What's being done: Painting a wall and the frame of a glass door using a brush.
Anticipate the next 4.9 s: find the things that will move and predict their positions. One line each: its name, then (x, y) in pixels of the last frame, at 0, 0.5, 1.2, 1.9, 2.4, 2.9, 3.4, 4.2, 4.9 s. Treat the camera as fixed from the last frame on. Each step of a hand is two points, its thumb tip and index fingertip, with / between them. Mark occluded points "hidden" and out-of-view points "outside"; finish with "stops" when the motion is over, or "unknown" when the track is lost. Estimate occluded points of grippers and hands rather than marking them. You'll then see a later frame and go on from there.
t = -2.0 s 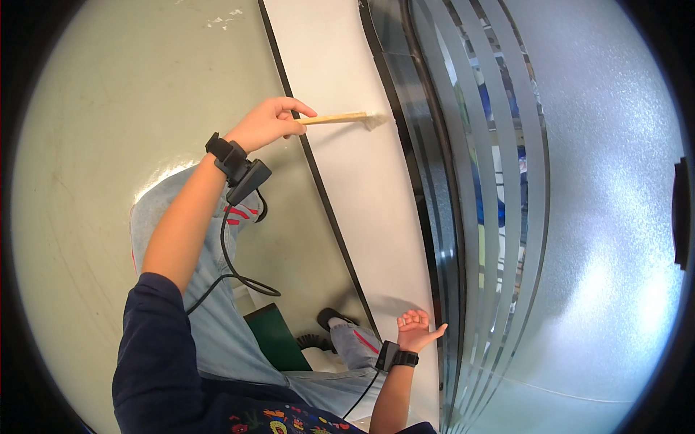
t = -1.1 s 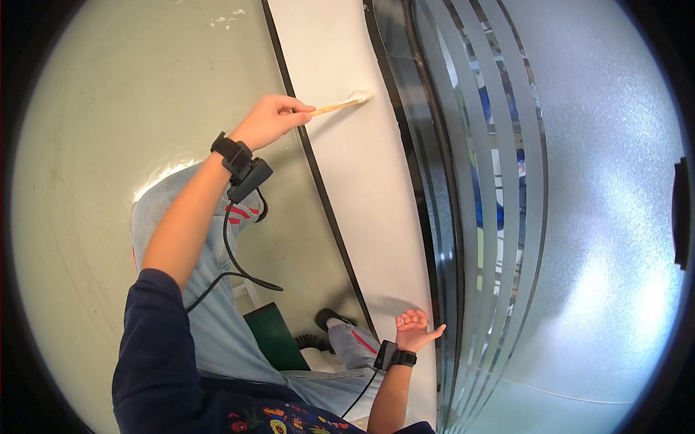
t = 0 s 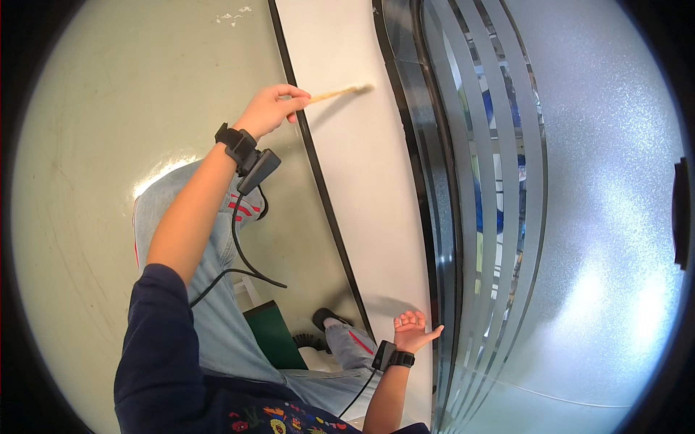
wooden paintbrush: (336, 93) (331, 90) (344, 154) (335, 95) (341, 144) (310, 67) (350, 150) (350, 150) (336, 103)
left hand: (306, 99)/(308, 98) (306, 114)/(315, 97) (306, 151)/(327, 144) (305, 115)/(318, 100) (304, 148)/(327, 138) (288, 94)/(300, 77) (309, 151)/(329, 144) (309, 151)/(329, 144) (303, 120)/(318, 109)

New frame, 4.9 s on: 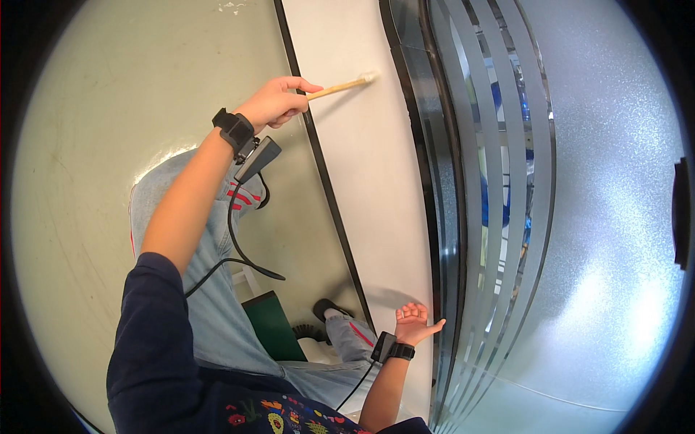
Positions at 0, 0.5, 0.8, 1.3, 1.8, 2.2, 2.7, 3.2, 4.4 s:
wooden paintbrush: (339, 88) (345, 129) (342, 105) (336, 82) (347, 148) (333, 84) (341, 99) (353, 133) (342, 97)
left hand: (304, 105)/(319, 94) (304, 134)/(324, 127) (302, 113)/(318, 103) (301, 98)/(315, 86) (308, 147)/(326, 142) (296, 99)/(311, 88) (300, 113)/(318, 102) (311, 135)/(330, 127) (301, 107)/(316, 101)

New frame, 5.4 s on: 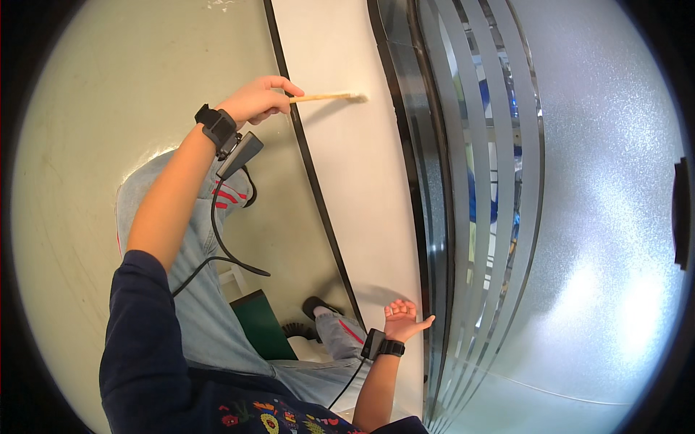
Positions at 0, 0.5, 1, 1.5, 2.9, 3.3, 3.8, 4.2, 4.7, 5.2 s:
wooden paintbrush: (326, 97) (316, 90) (313, 113) (313, 90) (310, 105) (300, 65) (311, 97) (315, 130) (297, 59) (309, 101)
left hand: (287, 111)/(299, 101) (288, 107)/(293, 97) (282, 120)/(292, 108) (286, 104)/(292, 95) (282, 113)/(295, 99) (278, 82)/(283, 67) (284, 120)/(296, 100) (291, 128)/(296, 118) (280, 79)/(282, 61) (278, 117)/(295, 101)

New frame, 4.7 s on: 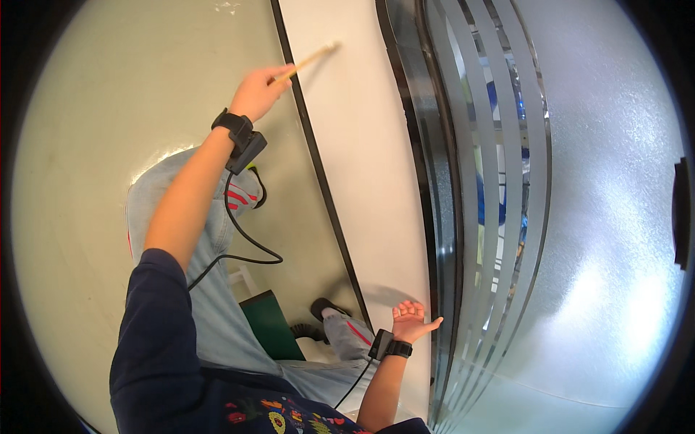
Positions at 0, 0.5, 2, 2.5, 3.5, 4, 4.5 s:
wooden paintbrush: (306, 62) (318, 103) (313, 87) (325, 123) (320, 136) (317, 105) (311, 77)
left hand: (290, 81)/(291, 64) (288, 119)/(304, 104) (292, 96)/(300, 83) (302, 123)/(310, 117) (288, 127)/(305, 123) (296, 99)/(302, 94) (289, 81)/(292, 75)

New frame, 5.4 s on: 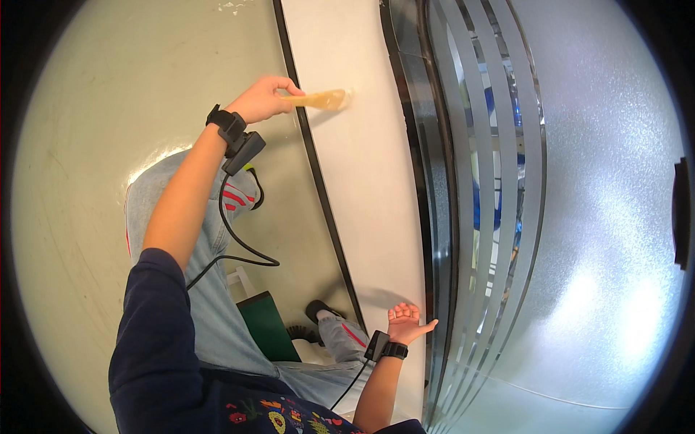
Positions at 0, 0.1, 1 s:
wooden paintbrush: (317, 100) (323, 122) (312, 75)
left hand: (290, 106)/(300, 98) (293, 121)/(303, 116) (289, 81)/(294, 76)

